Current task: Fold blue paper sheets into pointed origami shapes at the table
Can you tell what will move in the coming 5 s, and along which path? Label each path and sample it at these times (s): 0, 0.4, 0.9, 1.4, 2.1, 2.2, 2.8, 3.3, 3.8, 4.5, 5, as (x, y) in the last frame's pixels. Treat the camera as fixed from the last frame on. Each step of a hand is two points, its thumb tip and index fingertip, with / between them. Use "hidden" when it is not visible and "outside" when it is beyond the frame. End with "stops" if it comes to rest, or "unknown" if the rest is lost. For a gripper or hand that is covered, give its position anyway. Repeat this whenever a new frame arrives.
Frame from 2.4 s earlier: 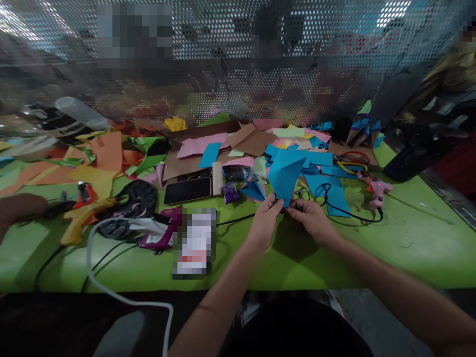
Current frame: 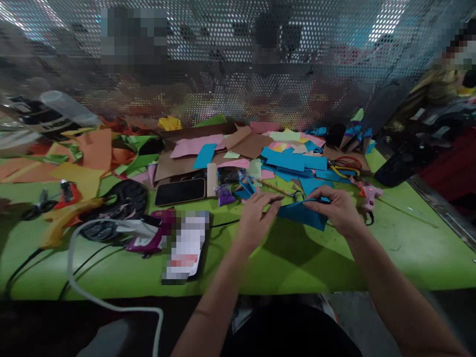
folded blue paper sheet: (303, 213) (303, 216) (296, 209) (303, 221) (294, 221) (292, 218) (285, 218) (286, 211) (290, 217) (294, 216) (295, 215)
left hand: (280, 201)/(285, 200) (285, 208)/(285, 212) (277, 201)/(273, 211) (288, 210)/(286, 218) (284, 204)/(283, 215) (282, 202)/(284, 211) (283, 203)/(284, 193) (278, 200)/(276, 197) (281, 204)/(277, 202) (284, 208)/(280, 206) (280, 209)/(280, 205)
right hand: (303, 203)/(308, 203) (299, 207)/(303, 207) (314, 198)/(302, 188) (308, 204)/(301, 205) (299, 209)/(289, 204) (300, 208)/(288, 204) (299, 212)/(283, 204) (303, 200)/(304, 187) (312, 199)/(311, 195) (313, 194)/(313, 190) (321, 182)/(310, 193)

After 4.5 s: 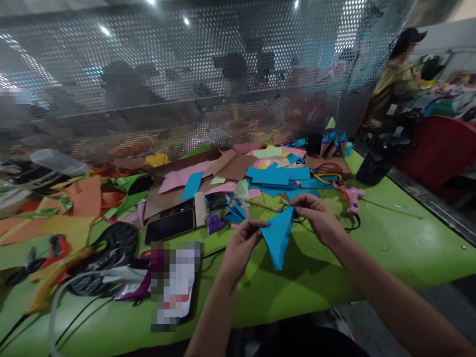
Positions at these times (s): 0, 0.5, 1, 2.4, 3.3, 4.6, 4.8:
folded blue paper sheet: (278, 235) (279, 233) (282, 234) (276, 226) (283, 228) (284, 234) (284, 233)
left hand: (267, 229)/(265, 226) (265, 229)/(265, 226) (264, 231)/(269, 230) (263, 227)/(262, 229) (268, 232)/(270, 233) stops
right hand: (293, 209)/(293, 205) (298, 197)/(291, 208) (287, 211)/(293, 215) (293, 210)/(291, 193) (287, 211)/(286, 213) (288, 214)/(289, 211) (288, 212)/(290, 212)

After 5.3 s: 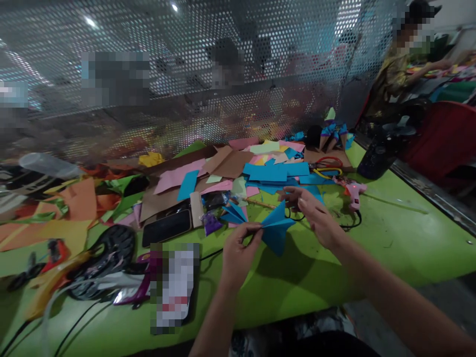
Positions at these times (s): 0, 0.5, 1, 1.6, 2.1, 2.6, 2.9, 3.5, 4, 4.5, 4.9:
folded blue paper sheet: (277, 227) (273, 226) (275, 226) (275, 231) (271, 232) (266, 234) (270, 238) (259, 231) (263, 235) (272, 243) (275, 239)
left hand: (260, 231)/(262, 230) (261, 229)/(262, 229) (263, 230)/(266, 227) (266, 228)/(259, 215) (265, 228)/(263, 230) (262, 226)/(262, 228) (266, 229)/(265, 233) (248, 222)/(246, 224) (257, 224)/(254, 230) (266, 228)/(267, 234) (270, 235)/(271, 237)
right hand: (298, 198)/(285, 191) (281, 222)/(284, 218) (282, 215)/(288, 213) (282, 214)/(292, 200) (279, 217)/(283, 214) (275, 229)/(280, 228) (272, 235)/(274, 231) (280, 229)/(285, 228) (275, 230)/(281, 232) (273, 236)/(275, 234) (273, 233)/(274, 227)

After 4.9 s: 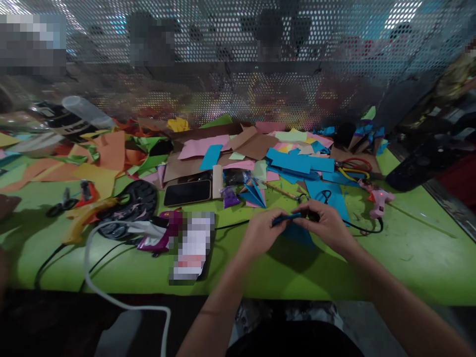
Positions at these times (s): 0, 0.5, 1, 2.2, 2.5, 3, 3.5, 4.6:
folded blue paper sheet: (294, 225) (289, 209) (293, 220) (294, 219) (296, 220) (287, 210) (285, 210) (290, 208)
left hand: (289, 220)/(289, 223) (289, 211)/(288, 214) (290, 215)/(281, 227) (288, 218)/(279, 227) (291, 218)/(283, 228) (283, 208)/(275, 221) (282, 209)/(274, 219) (292, 213)/(291, 216)
right hand: (294, 219)/(294, 214) (300, 210)/(305, 209) (295, 215)/(301, 217) (296, 211)/(302, 212) (298, 207)/(305, 218) (294, 214)/(298, 216) (296, 213)/(300, 212) (298, 216)/(305, 221)

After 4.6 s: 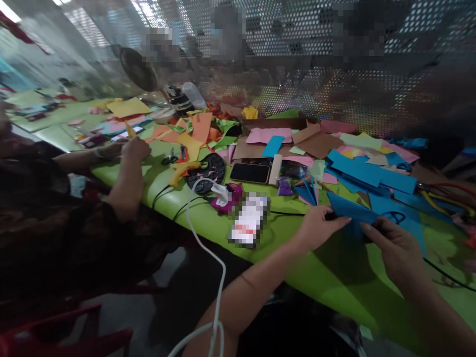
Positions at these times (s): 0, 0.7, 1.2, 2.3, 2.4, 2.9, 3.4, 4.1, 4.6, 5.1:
folded blue paper sheet: (353, 214) (328, 197) (340, 205) (336, 216) (336, 216) (337, 214) (342, 212) (340, 210) (342, 209) (365, 197)
left hand: (359, 220)/(352, 223) (331, 196)/(328, 199) (339, 204)/(337, 211) (329, 199)/(344, 210) (333, 199)/(344, 210) (345, 206)/(343, 208) (348, 209)/(343, 210) (347, 210)/(343, 205) (341, 215)/(341, 209) (350, 211)/(346, 213)
right hand: (360, 226)/(365, 234) (354, 222)/(352, 221) (354, 205)/(358, 205) (361, 213)/(354, 210) (361, 214)/(353, 211) (358, 211)/(360, 205) (364, 209)/(364, 207) (360, 207)/(359, 213) (352, 213)/(351, 210) (353, 211)/(357, 210)

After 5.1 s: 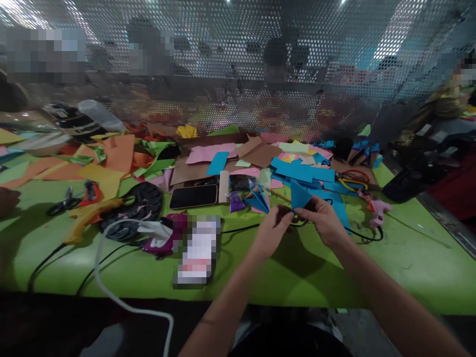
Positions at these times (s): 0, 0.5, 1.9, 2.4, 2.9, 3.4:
folded blue paper sheet: (300, 196) (306, 201) (297, 205) (299, 208) (304, 207) (296, 198)
left hand: (291, 211)/(290, 214) (291, 218)/(287, 229) (285, 213)/(285, 223) (288, 215)/(288, 225) (292, 218)/(292, 224) (285, 213)/(282, 222)
right hand: (293, 211)/(298, 208) (296, 211)/(299, 202) (299, 205)/(307, 198) (300, 205)/(306, 202) (304, 201)/(313, 195) (289, 214)/(293, 206)

